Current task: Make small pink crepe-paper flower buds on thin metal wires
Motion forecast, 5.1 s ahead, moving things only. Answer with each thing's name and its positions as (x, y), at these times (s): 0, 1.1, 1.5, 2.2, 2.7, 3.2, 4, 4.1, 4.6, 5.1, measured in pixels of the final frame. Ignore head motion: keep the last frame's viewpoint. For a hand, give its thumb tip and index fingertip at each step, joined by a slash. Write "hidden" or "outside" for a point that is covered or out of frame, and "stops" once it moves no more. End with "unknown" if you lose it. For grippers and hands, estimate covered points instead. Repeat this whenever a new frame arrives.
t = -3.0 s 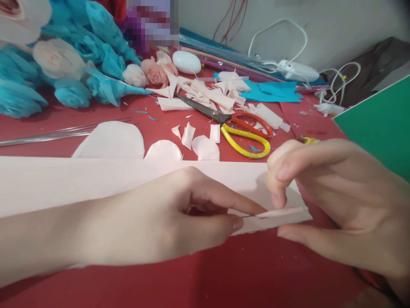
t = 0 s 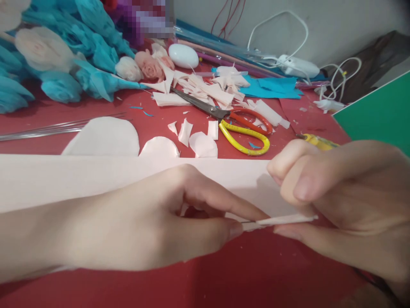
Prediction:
thin wire with rolled pink paper tip: (277, 222) (257, 174) (256, 155) hidden hidden hidden hidden hidden hidden hidden
left hand: (240, 229)/(289, 218) (239, 188)/(257, 201) (246, 169)/(251, 190) unknown

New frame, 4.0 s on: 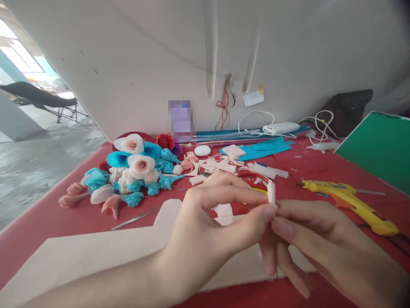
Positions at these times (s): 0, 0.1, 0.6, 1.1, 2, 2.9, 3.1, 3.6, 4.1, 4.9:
thin wire with rolled pink paper tip: (272, 204) (275, 205) (276, 210) (271, 210) (276, 206) (279, 203) (279, 201) (274, 203) (273, 208) (296, 169)
left hand: (274, 206)/(282, 219) (273, 209)/(285, 216) (286, 220)/(288, 222) (280, 211)/(283, 226) (270, 199)/(275, 221) (271, 199)/(275, 218) (266, 197)/(270, 217) (267, 201)/(273, 219) (264, 205)/(270, 222) (257, 195)/(260, 206)
right hand: (263, 222)/(263, 256) (264, 224)/(266, 259) (267, 228)/(266, 269) (263, 229)/(263, 268) (265, 215)/(258, 244) (267, 216)/(262, 249) (267, 215)/(263, 245) (260, 212)/(262, 243) (257, 216)/(261, 239) (282, 175)/(280, 184)

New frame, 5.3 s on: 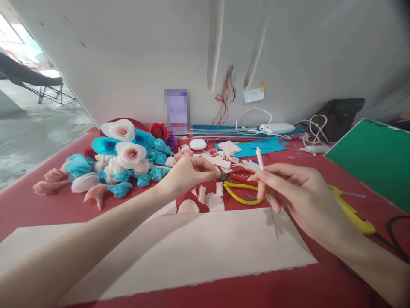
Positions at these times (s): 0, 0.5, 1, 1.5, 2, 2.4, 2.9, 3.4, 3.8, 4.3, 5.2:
thin wire with rolled pink paper tip: (261, 166) (250, 180) (265, 200) (258, 201) (255, 200) (252, 193) (255, 182) (249, 180) (247, 196) (249, 190) (255, 181)
left hand: (221, 173)/(217, 179) (220, 169)/(215, 186) (261, 202)/(267, 206) (261, 204)/(261, 207) (253, 198)/(253, 204) (253, 187)/(258, 198) (218, 160)/(213, 174) (215, 173)/(213, 171) (246, 190)/(244, 194) (223, 176)/(225, 159) (239, 184)/(244, 188)
right hand: (257, 171)/(253, 183) (247, 186)/(249, 205) (260, 206)/(267, 224) (264, 205)/(267, 220) (258, 206)/(256, 207) (256, 198)/(252, 209) (253, 187)/(252, 193) (248, 184)/(245, 198) (241, 203)/(245, 212) (244, 195)/(247, 202) (252, 179)/(251, 187)

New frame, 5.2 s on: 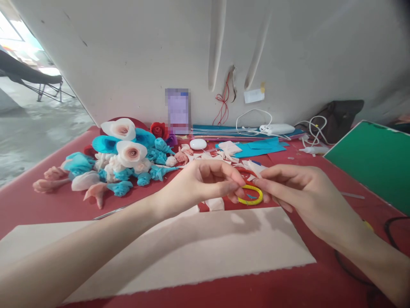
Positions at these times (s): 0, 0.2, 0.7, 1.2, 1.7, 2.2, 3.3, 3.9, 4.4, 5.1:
thin wire with rolled pink paper tip: (255, 181) (255, 181) (256, 180) (256, 181) (255, 178) (253, 183) (266, 168) (263, 170) (266, 165) (242, 190)
left hand: (239, 184)/(245, 187) (238, 183)/(250, 180) (233, 186)/(237, 197) (215, 172)/(212, 181) (213, 167)/(205, 178) (209, 179)/(230, 179) (240, 178)/(246, 192) (255, 195)/(254, 213) (217, 184)/(213, 190) (212, 183)/(222, 178)
right hand: (253, 178)/(251, 186) (253, 178)/(253, 188) (253, 178)/(255, 190) (251, 179)/(255, 193) (252, 181)/(252, 197) (251, 177)/(243, 193) (264, 165)/(261, 187) (262, 166)/(253, 186) (263, 162)/(252, 177) (240, 189)/(245, 211)

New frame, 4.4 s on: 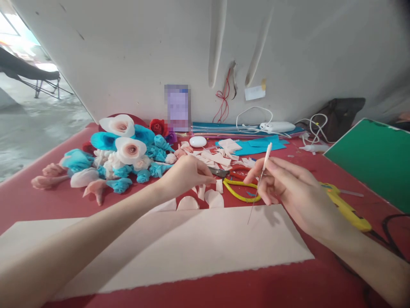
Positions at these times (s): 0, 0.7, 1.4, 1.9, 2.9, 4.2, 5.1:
thin wire with rolled pink paper tip: (266, 162) (242, 187) (232, 198) (233, 198) (231, 217) (228, 227) (224, 237)
long pink crepe-paper sheet: (163, 246) (163, 246) (163, 246) (166, 252) (167, 248) (167, 258) (162, 245)
small pink crepe-paper petal: (214, 198) (214, 198) (215, 199) (216, 203) (215, 196) (217, 192) (188, 179)
left hand: (216, 181)/(212, 187) (212, 181)/(221, 176) (213, 193)/(212, 192) (216, 196)/(211, 196) (219, 191)/(212, 195) (223, 191)/(211, 194) (192, 178)/(185, 183)
right hand: (264, 159)/(252, 174) (239, 186)/(244, 208) (232, 197)/(228, 212) (233, 200)/(240, 218) (231, 217)/(239, 231) (228, 228)/(232, 246) (228, 237)/(219, 245)

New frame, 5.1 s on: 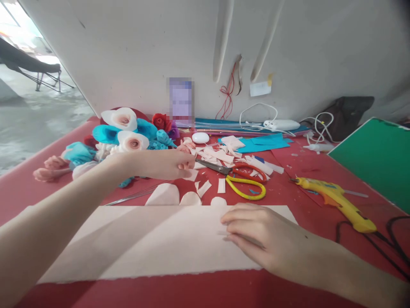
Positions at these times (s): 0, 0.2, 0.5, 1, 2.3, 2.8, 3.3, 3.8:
thin wire with rolled pink paper tip: (227, 234) (227, 239) (227, 239) (255, 190) (272, 190) (262, 185) stops
small pink crepe-paper petal: (191, 175) (185, 181) (183, 184) (237, 177) (264, 182) (256, 175) stops
left hand: (196, 173)/(188, 178) (194, 178)/(183, 179) (193, 183)/(183, 186) (240, 175)/(227, 174) (271, 185)/(281, 210) (265, 179)/(261, 203) stops
right hand: (231, 234)/(222, 241) (232, 237)/(221, 243) (232, 239)/(223, 245) (252, 193)/(249, 216) (258, 197)/(269, 223) (260, 199)/(257, 217) stops

